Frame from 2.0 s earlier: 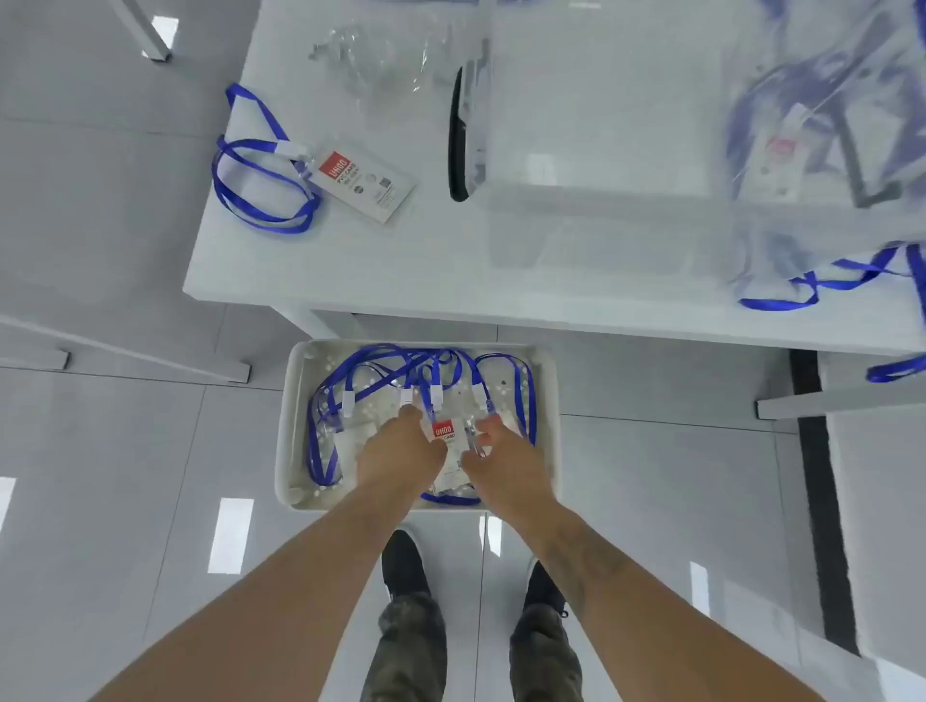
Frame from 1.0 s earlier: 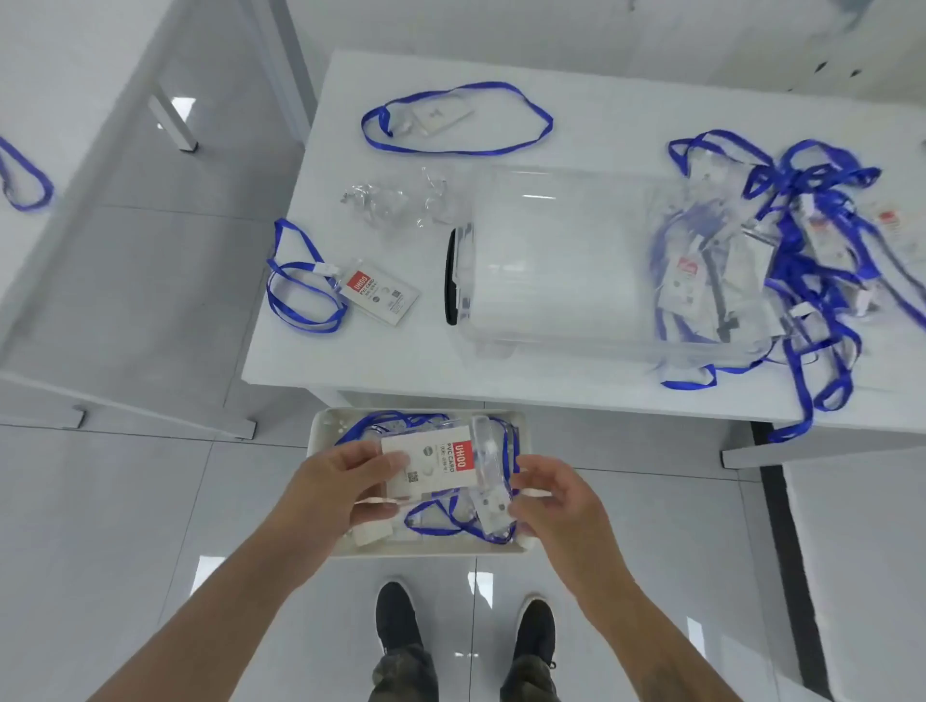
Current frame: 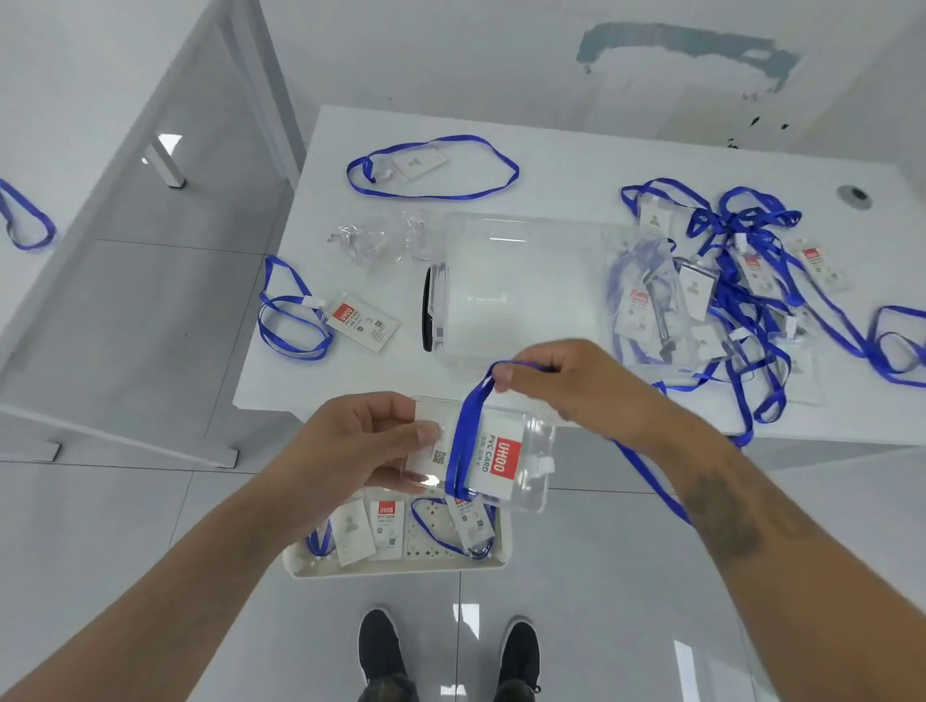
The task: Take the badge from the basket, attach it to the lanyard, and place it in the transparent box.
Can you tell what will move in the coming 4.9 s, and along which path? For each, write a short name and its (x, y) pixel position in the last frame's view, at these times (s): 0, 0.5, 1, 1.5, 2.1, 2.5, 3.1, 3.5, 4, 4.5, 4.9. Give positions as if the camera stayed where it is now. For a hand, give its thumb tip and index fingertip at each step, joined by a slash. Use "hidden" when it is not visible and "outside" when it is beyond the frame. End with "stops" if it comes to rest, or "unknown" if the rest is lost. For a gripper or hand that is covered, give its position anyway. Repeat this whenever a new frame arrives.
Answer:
badge with red logo and blue lanyard: (477, 453) (475, 436) (485, 431) (468, 421) (553, 307) (542, 329) (547, 323) stops
left hand: (439, 432)/(435, 437) (437, 410)/(439, 411) (441, 428)/(439, 432) (422, 397)/(423, 399) (513, 270)/(529, 263) (515, 305)/(520, 297) (538, 241)/(542, 238) (405, 352)/(415, 361) (378, 453)/(383, 450) (366, 470)/(378, 459) (377, 473)/(388, 459)
right hand: (494, 367)/(496, 391) (457, 497)/(492, 519) (484, 462)/(482, 472) (487, 398)/(490, 400) (585, 269)/(606, 272) (569, 296)/(595, 294) (571, 248)/(573, 252) (482, 383)/(475, 386) (418, 473)/(419, 468) (382, 467)/(391, 472) (390, 466)/(392, 470)

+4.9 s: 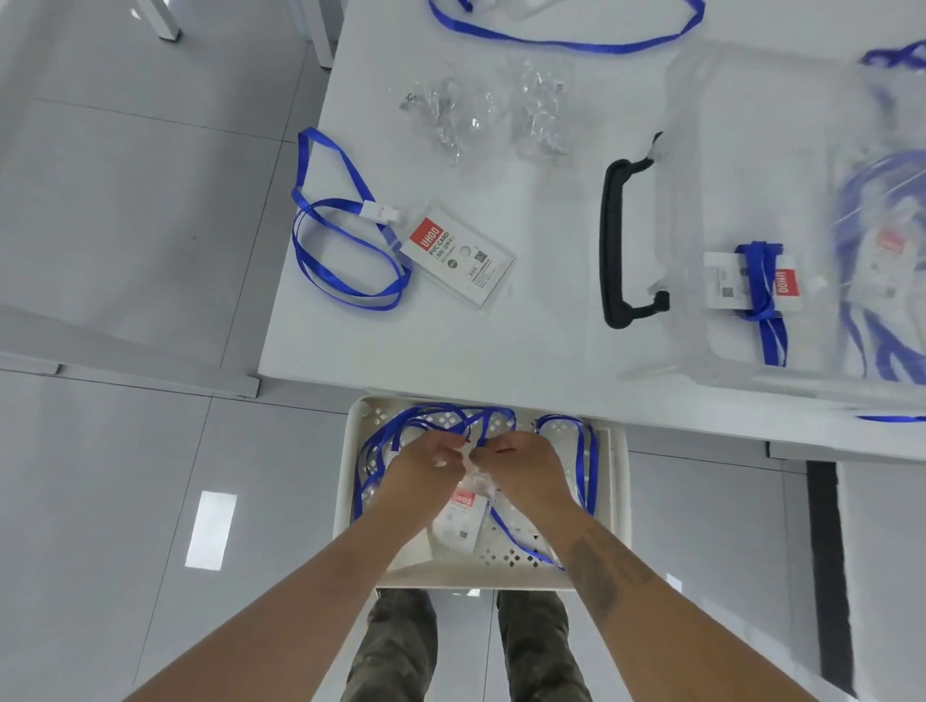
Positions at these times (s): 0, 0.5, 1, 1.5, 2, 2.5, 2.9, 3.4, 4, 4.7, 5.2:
badge with red logo and blue lanyard: (462, 515) (514, 497) (573, 440) (545, 470) (637, 518) hidden outside outside outside (888, 282) (799, 361)
left hand: (455, 465)/(466, 443) (485, 513)/(489, 491) (541, 440)/(548, 408) (507, 430)/(519, 427) (575, 451)/(593, 428) unknown
right hand: (473, 456)/(473, 461) (592, 465)/(578, 466) (570, 483)/(562, 454) (571, 544)/(561, 535) (809, 586)/(788, 619) unknown

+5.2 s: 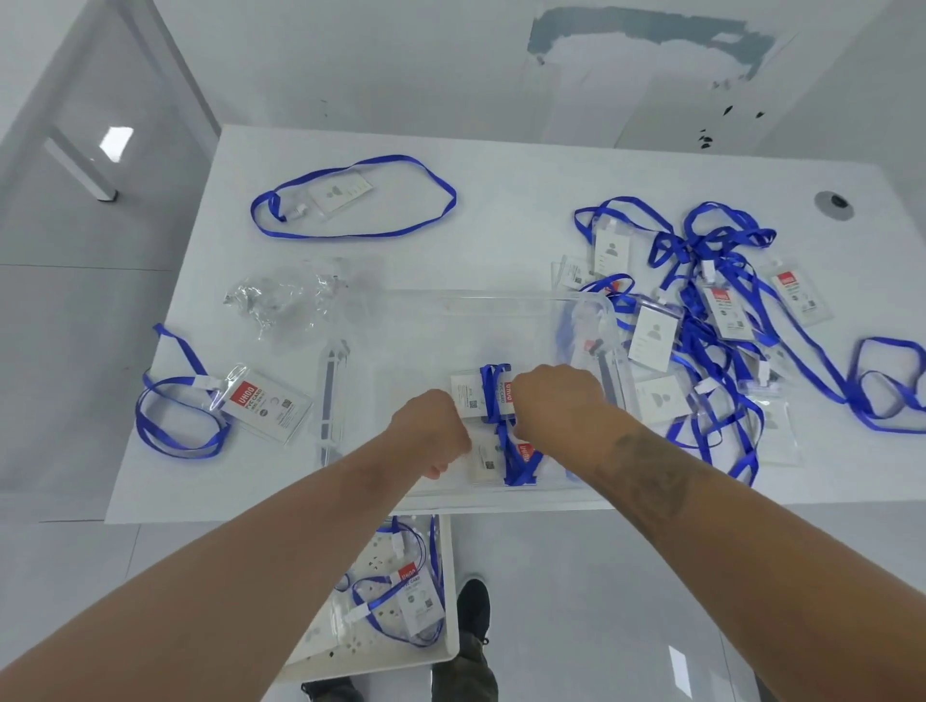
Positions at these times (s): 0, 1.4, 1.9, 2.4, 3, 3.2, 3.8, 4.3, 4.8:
badge with portrait icon and blue lanyard: (321, 631) (321, 631) (322, 626) (316, 628) (281, 581) (283, 551) (289, 531) (275, 503) (313, 605)
left hand: (464, 445)/(455, 441) (236, 603)/(248, 594) (283, 641)/(291, 595) (291, 627)/(291, 612) (225, 587)/(234, 569) (203, 567)/(217, 535) (242, 521)/(252, 507) (179, 531)/(213, 485) (236, 602)/(252, 579)
right hand: (531, 420)/(531, 413) (287, 627)/(282, 621) (338, 626)/(337, 596) (337, 617)/(344, 596) (326, 611)/(314, 606) (360, 590)/(327, 575) (170, 632)/(209, 629) (189, 635)/(225, 640) (305, 493)/(294, 500)

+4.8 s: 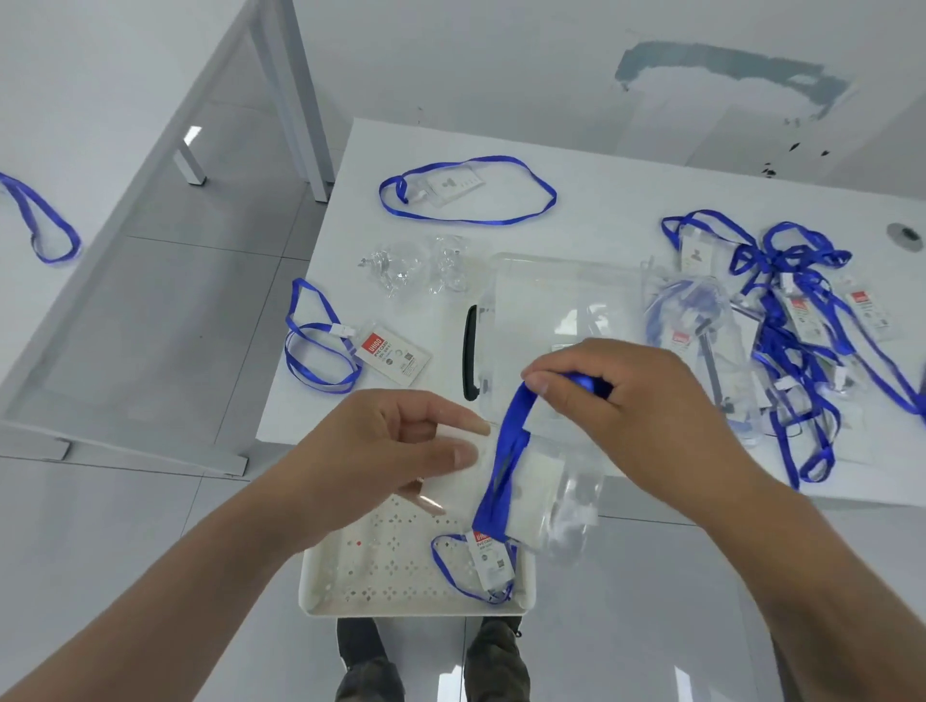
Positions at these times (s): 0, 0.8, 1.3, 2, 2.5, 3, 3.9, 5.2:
badge with portrait icon and blue lanyard: (499, 486) (584, 369) (568, 365) (530, 361) stops
badge with red logo and blue lanyard: (491, 559) (491, 559) (491, 559) (491, 559) (491, 559) (483, 547) (454, 543) (452, 421)
left hand: (474, 455)/(491, 437) (563, 347)/(577, 328) (570, 304)/(562, 330) (567, 271)/(574, 278) (466, 448)/(478, 478) (453, 524)/(455, 536) (439, 524)/(455, 514) (423, 417)/(437, 409)
right hand: (537, 375)/(521, 383) (603, 331)/(618, 321) (578, 340)/(598, 336) (575, 321)/(571, 311) (514, 502)/(511, 507) (477, 535)/(482, 520) (471, 523)/(464, 494) (400, 486)/(429, 514)

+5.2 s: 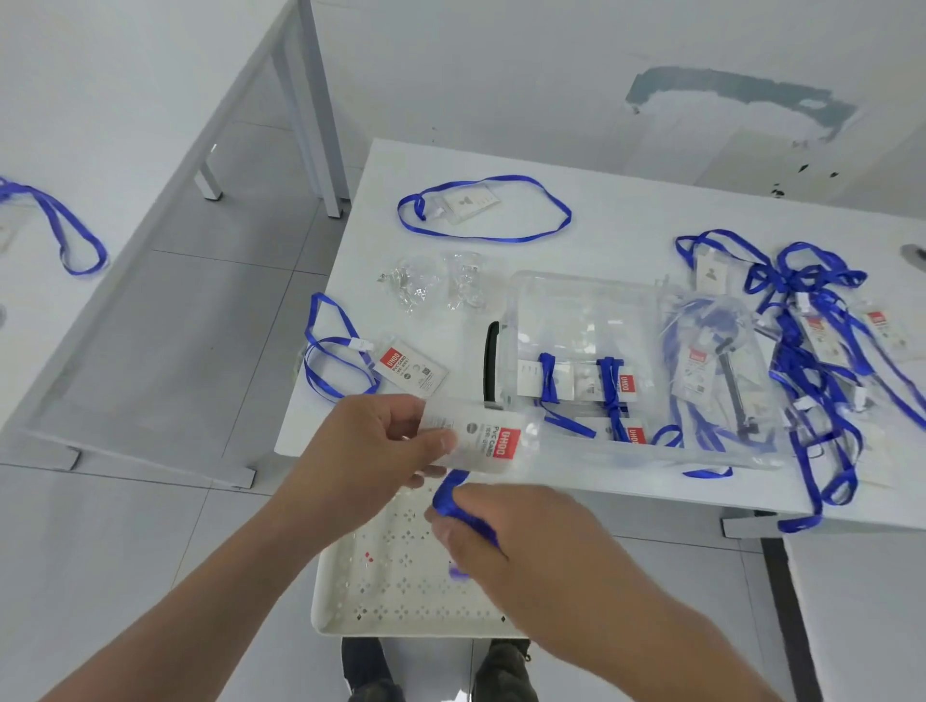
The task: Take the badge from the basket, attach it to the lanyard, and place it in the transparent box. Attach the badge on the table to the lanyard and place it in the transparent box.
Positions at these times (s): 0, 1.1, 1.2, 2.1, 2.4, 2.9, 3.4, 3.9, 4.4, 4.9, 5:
badge with red logo and blue lanyard: (479, 439) (542, 508) (565, 504) (624, 385) (610, 374) (568, 428) stops
left hand: (451, 435)/(465, 426) (513, 487)/(519, 494) (530, 492)/(545, 487) (605, 383)/(614, 374) (616, 311)/(605, 339) (605, 339)/(541, 356) (621, 314)/(612, 309) (670, 322)/(634, 278) (894, 309)/(861, 273) (838, 330)/(796, 310) (811, 336)/(767, 316)
right hand: (433, 505)/(460, 534) (591, 393)/(580, 401) (599, 382)/(597, 385) (660, 353)/(673, 339) (631, 349)/(628, 343) (574, 411)/(579, 408) (597, 378)/(587, 359) (765, 373)/(768, 318) outside (886, 321)/(861, 307) (860, 315)/(838, 299)

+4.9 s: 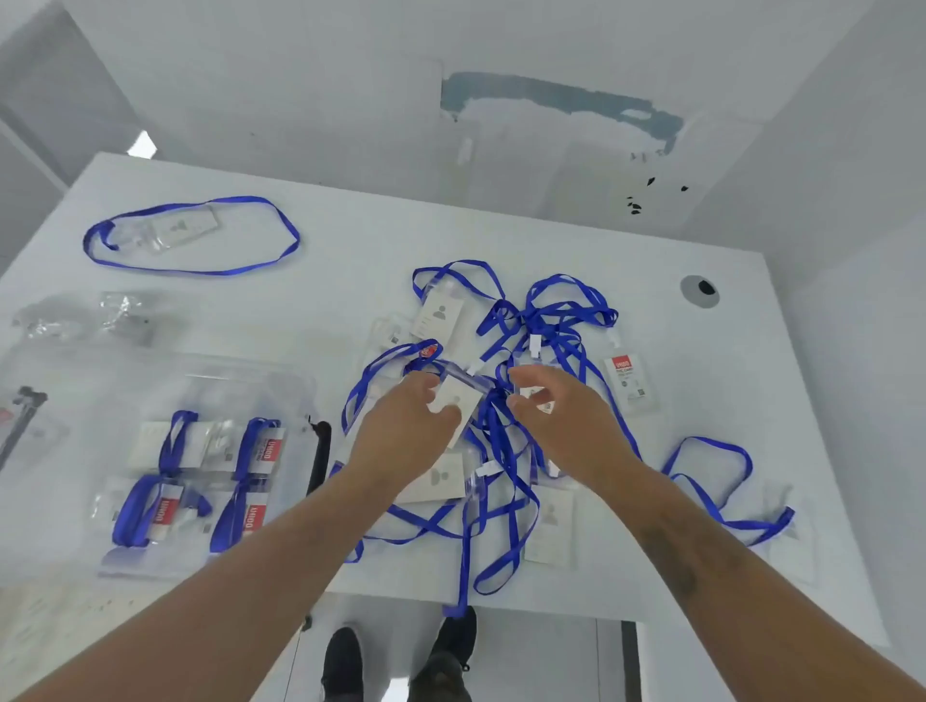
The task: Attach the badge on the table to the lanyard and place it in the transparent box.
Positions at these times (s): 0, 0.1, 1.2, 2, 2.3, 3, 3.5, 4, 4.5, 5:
white ID badge with blue lanyard: (456, 404) (457, 401) (507, 260) (596, 99) (596, 235) (516, 316) (524, 326) (525, 359) (340, 398) (209, 440)
left hand: (454, 400)/(438, 370) (457, 400)/(436, 371) (495, 235)/(508, 227) (592, 56)/(610, 51) (594, 198)/(602, 193) (521, 302)/(521, 309) (527, 308)/(535, 307) (526, 341)/(511, 346) (302, 389)/(313, 389) (116, 406)/(126, 405)
right hand: (511, 389)/(507, 369) (500, 379)/(498, 355) (570, 258)/(577, 263) (599, 155)/(596, 206) (692, 51)/(689, 57) (590, 280)/(553, 270) (560, 377)/(562, 406) (586, 314)/(585, 308) (336, 355)/(340, 344) (184, 393)/(184, 392)

